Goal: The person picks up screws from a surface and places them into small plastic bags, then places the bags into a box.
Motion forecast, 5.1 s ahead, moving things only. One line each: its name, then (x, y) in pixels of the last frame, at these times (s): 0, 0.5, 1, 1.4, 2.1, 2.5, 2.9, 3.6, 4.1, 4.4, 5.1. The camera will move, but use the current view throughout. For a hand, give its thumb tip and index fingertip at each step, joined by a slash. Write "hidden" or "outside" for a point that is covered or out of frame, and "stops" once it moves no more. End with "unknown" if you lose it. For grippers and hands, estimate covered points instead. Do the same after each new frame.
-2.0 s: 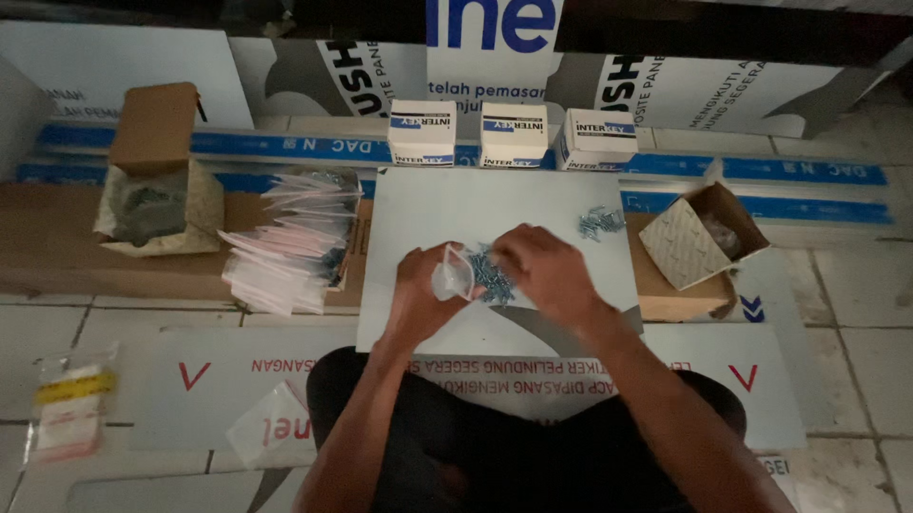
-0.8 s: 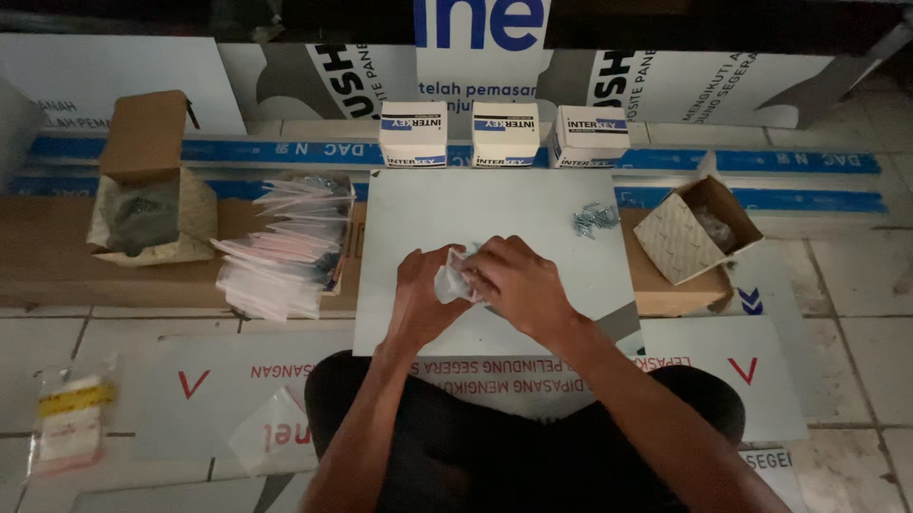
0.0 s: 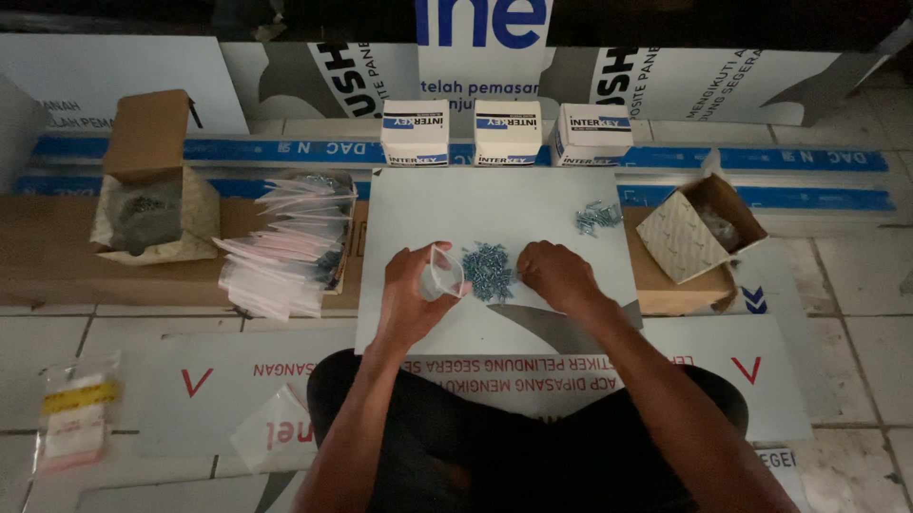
right hand: (521, 268)/(522, 268) (525, 265)/(526, 255) (490, 249)/(482, 238) (534, 263)/(527, 257) (468, 263)/(466, 252) (528, 275)/(529, 272) (533, 270)/(530, 270) (519, 240)/(519, 235) (534, 268)/(536, 269) (475, 265)/(482, 259) (523, 274)/(520, 268)

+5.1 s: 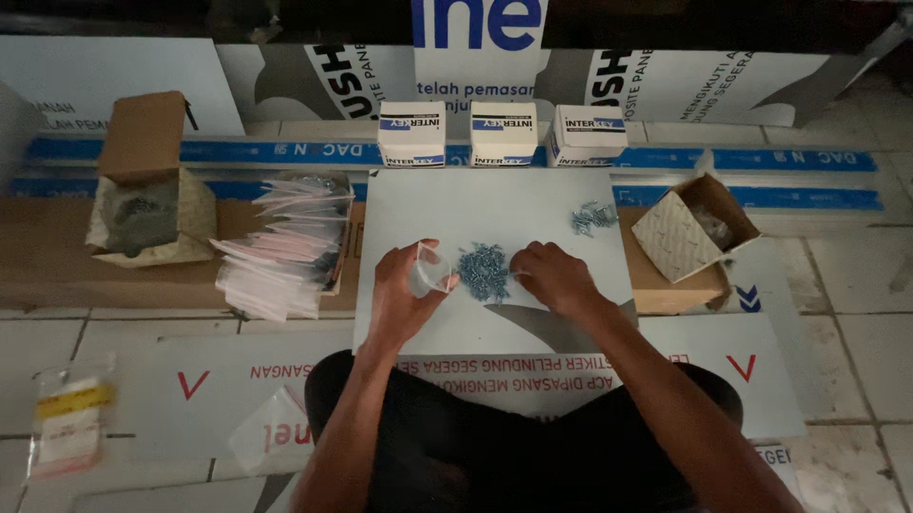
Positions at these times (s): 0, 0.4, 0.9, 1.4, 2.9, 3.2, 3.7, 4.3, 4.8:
left hand: (458, 277)/(436, 240) (466, 282)/(449, 247) stops
right hand: (519, 274)/(516, 268) (496, 253)/(500, 249) (507, 242)/(511, 244) (520, 269)/(516, 266) (510, 278)/(508, 271) (514, 271)/(512, 267) (483, 244)/(483, 236) (515, 272)/(518, 269) (523, 269)/(521, 264)

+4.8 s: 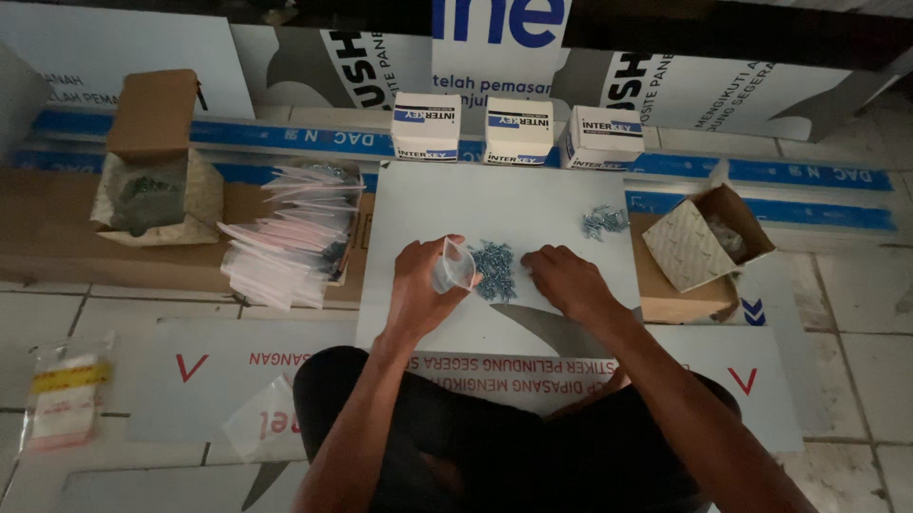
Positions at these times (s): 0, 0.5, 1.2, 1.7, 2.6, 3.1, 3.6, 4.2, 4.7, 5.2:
right hand: (533, 271)/(531, 265) (536, 269)/(542, 270) (535, 274)/(536, 262) (527, 256)/(529, 252) (547, 272)/(548, 274) (481, 245)/(478, 242) (523, 297)/(521, 287) (479, 261)/(478, 250) (522, 290)/(517, 283) (522, 287)/(521, 282)

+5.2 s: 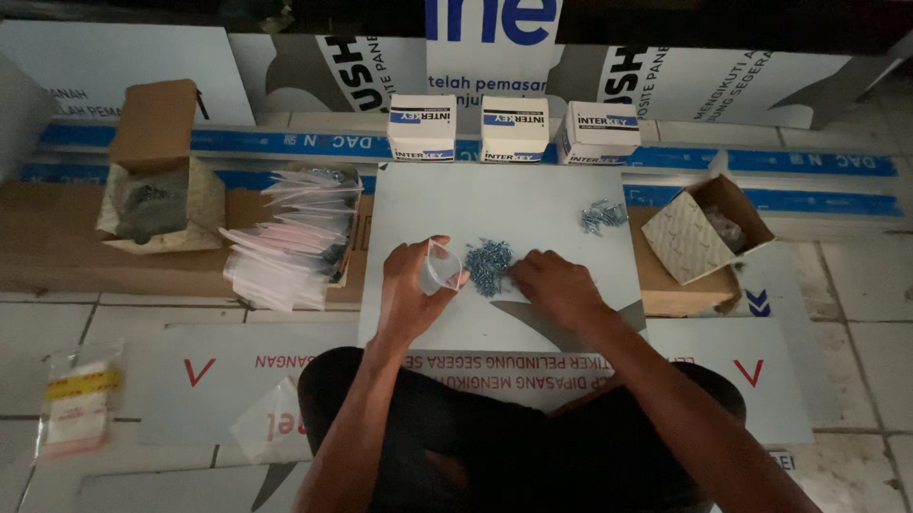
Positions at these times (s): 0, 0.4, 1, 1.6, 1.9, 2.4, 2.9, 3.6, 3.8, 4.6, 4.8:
right hand: (519, 284)/(519, 279) (533, 266)/(531, 258) (470, 261)/(461, 251) (468, 256)/(459, 242) (532, 272)/(527, 261) (529, 276)/(523, 274) (523, 260)/(525, 251) (473, 244)/(463, 227) (465, 252)/(458, 236) (530, 286)/(537, 275) (535, 280)/(535, 276)

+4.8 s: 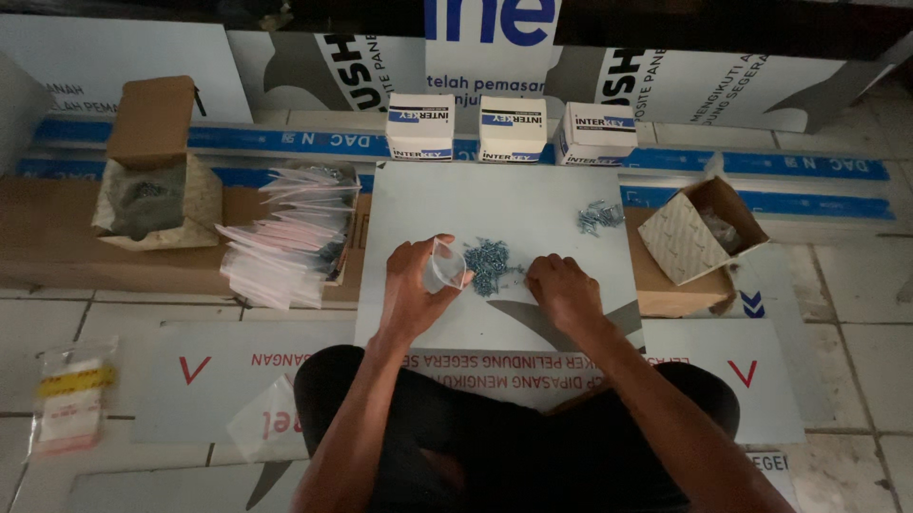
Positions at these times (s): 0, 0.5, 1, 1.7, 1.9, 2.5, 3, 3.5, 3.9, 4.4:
right hand: (533, 280)/(533, 276) (504, 259)/(512, 256) (463, 252)/(459, 238) (529, 270)/(527, 261) (528, 274)/(525, 269) (526, 256)/(524, 253) (496, 233)/(493, 229) (530, 271)/(532, 267) (470, 255)/(466, 244) (520, 280)/(518, 274)

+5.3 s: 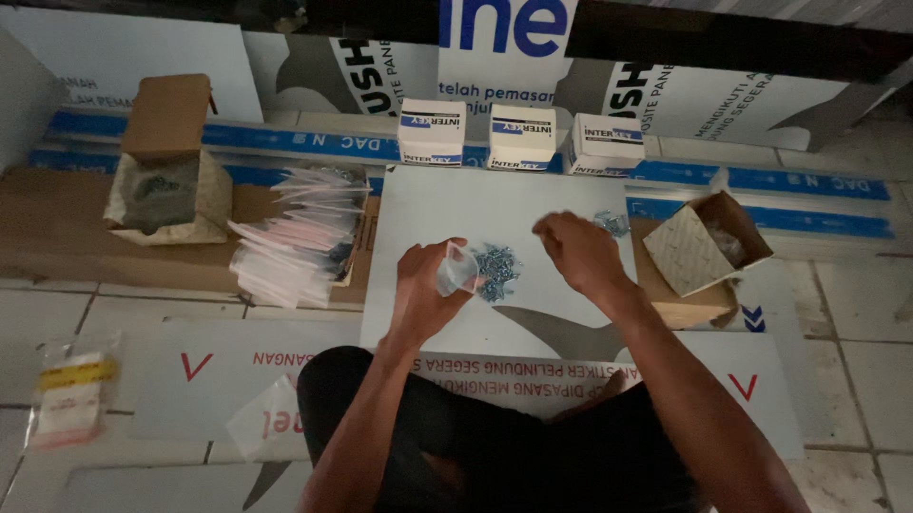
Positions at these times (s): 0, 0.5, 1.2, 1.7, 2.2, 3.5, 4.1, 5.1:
right hand: (544, 234)/(542, 232) (530, 265)/(533, 261) (514, 239)/(513, 230) (515, 258)/(495, 240) (527, 257)/(522, 252) (483, 255)/(474, 243) (538, 271)/(539, 269) (549, 261)/(544, 259)

